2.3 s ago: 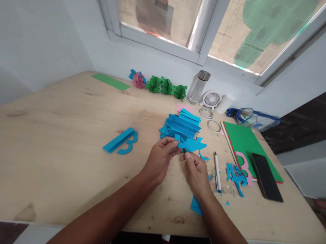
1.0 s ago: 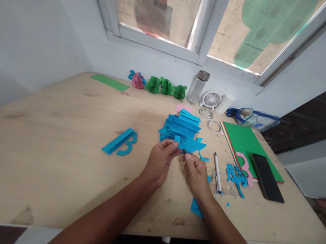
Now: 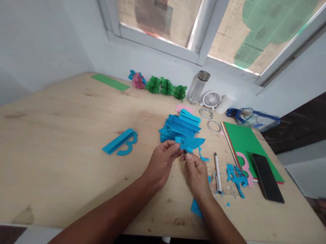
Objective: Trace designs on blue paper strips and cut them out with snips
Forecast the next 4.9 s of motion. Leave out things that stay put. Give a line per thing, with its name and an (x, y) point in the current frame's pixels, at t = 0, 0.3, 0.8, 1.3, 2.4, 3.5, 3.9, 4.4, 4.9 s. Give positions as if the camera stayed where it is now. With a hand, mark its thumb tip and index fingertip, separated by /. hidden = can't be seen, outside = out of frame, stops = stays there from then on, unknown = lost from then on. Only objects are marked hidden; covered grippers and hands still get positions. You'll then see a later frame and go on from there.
blue paper cutout with curved lobes: (190, 143) (191, 144) (192, 144) (193, 144) (193, 144) (201, 159) (199, 169) (194, 171) (193, 170)
black-bladed thread snips: (185, 153) (185, 153) (186, 153) (186, 154) (186, 154) (202, 148) (201, 149) (200, 152) (199, 152)
left hand: (182, 145)/(178, 147) (183, 145)/(178, 147) (185, 146)/(180, 148) (186, 147)/(182, 149) (183, 146)/(179, 146) (191, 153)/(185, 151) stops
right hand: (187, 153)/(181, 164) (187, 153)/(181, 164) (188, 153)/(182, 163) (189, 153)/(182, 163) (188, 153)/(181, 162) (195, 152)/(193, 154) (198, 151)/(191, 154) (191, 155)/(188, 155) (188, 156)/(189, 158)

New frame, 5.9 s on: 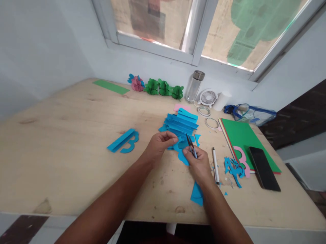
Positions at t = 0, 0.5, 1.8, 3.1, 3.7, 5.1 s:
blue paper cutout with curved lobes: (182, 152) (190, 142) (183, 135) (183, 135) (182, 135) (183, 138)
black-bladed thread snips: (192, 146) (201, 143) (182, 147) stops
left hand: (180, 140)/(176, 141) (189, 149)/(185, 152) (177, 137)/(175, 138) stops
right hand: (183, 149)/(185, 155) (191, 144)/(192, 147) (183, 146)/(178, 156) stops

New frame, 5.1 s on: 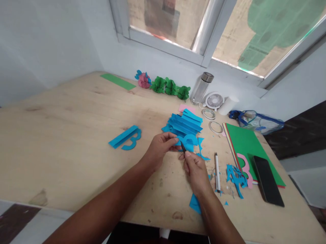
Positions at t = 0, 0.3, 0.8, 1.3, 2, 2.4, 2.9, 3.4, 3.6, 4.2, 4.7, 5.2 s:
blue paper cutout with curved lobes: (188, 141) (188, 141) (188, 142) (187, 143) (186, 145) (185, 146) (185, 146) (185, 147) (184, 147) (184, 148) (184, 148) (182, 143)
black-bladed thread snips: (184, 150) (184, 149) (183, 150) (183, 151) (181, 152) stops
left hand: (181, 140)/(178, 141) (181, 140)/(177, 141) (181, 140)/(177, 142) (180, 140)/(177, 142) (180, 142)/(176, 145) (179, 143)/(175, 146) (179, 142)/(174, 145) (178, 142)/(173, 146) (178, 142)/(173, 146) (177, 143)/(173, 147) (178, 144)/(174, 147) (176, 137)/(171, 142)

